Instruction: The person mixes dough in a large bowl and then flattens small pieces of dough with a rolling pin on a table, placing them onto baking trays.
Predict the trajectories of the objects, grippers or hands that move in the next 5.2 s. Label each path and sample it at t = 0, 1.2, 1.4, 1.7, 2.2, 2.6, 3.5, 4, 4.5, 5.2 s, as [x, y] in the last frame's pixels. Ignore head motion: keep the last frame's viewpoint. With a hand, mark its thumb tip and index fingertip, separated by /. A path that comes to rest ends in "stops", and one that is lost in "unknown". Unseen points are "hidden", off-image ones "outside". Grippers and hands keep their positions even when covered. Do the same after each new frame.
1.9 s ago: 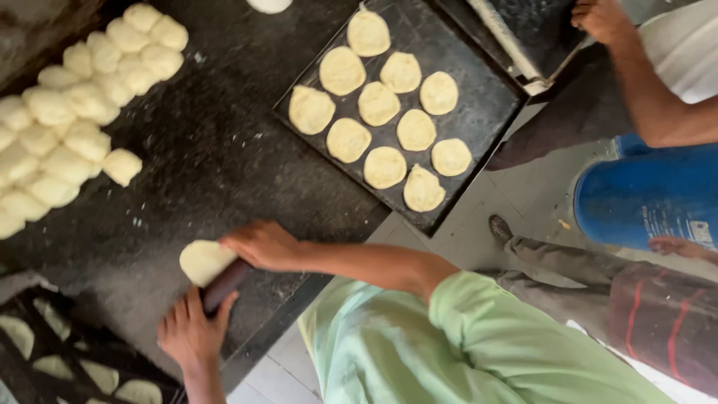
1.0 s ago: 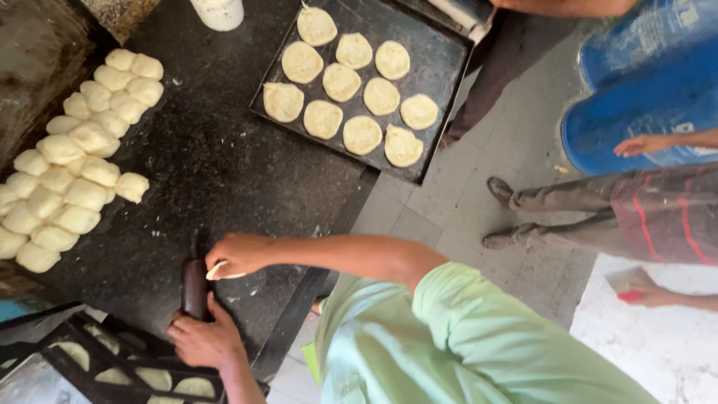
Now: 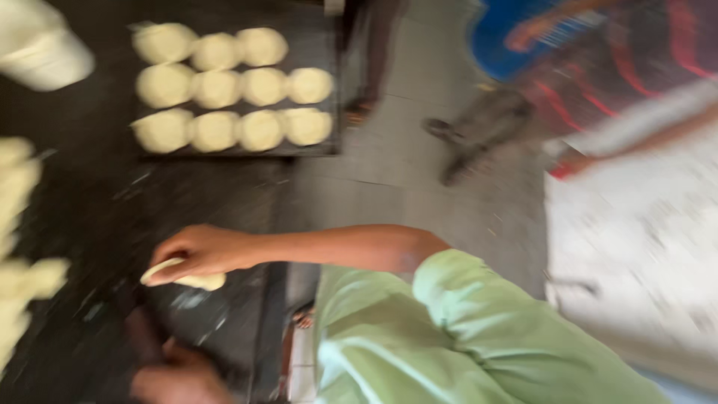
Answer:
dark wooden rolling pin: hidden [177, 349] [172, 348] [166, 356] [160, 361] [156, 364] [179, 335] [169, 345] [161, 356] [157, 354]
flattened dough round: [184, 275] outside stops
right hand: [155, 283]/[156, 281] [92, 335]/[71, 330] [102, 306]/[45, 306] [56, 248]/[33, 254] [30, 280]/[19, 283] [184, 298]/[156, 318] [118, 306]/[107, 309] [106, 226]/[70, 205] outside [191, 42]/[200, 27]

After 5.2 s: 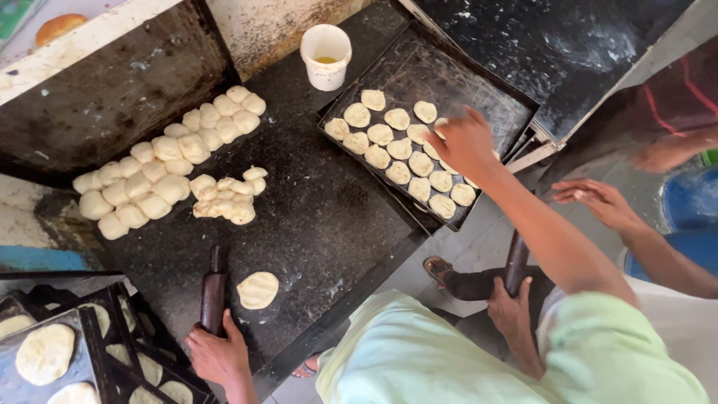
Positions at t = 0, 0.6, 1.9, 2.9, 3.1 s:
dark wooden rolling pin: [212, 303] [207, 310] [208, 301] [173, 361] [176, 368]
flattened dough round: [257, 290] [257, 290] [257, 290] outside outside
left hand: [228, 310]/[203, 331] [227, 311]/[204, 330] [245, 303]/[214, 306] [229, 331]/[200, 339] [230, 331]/[203, 335]
right hand: [427, 135]/[440, 128] [538, 176]/[543, 172] [242, 257]/[245, 254] [22, 383]/[19, 385] outside

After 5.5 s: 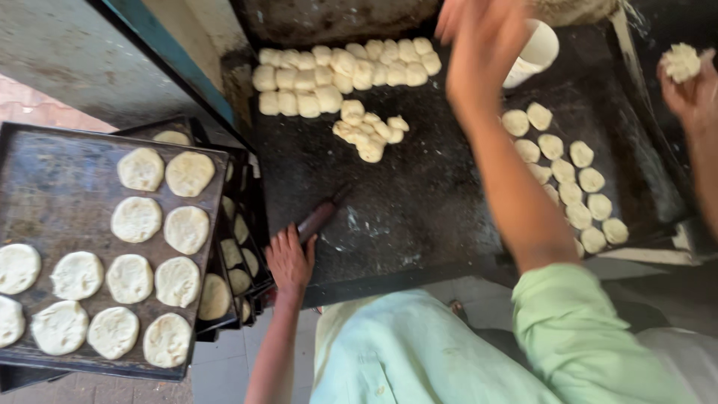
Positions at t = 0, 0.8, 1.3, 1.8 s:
dark wooden rolling pin: [314, 222] [374, 193] stops
left hand: [315, 234]/[292, 220] [278, 198]/[333, 149] [219, 354]/[245, 267] [375, 279]/[342, 204]
right hand: [443, 47]/[439, 52] [478, 191]/[462, 175] unknown

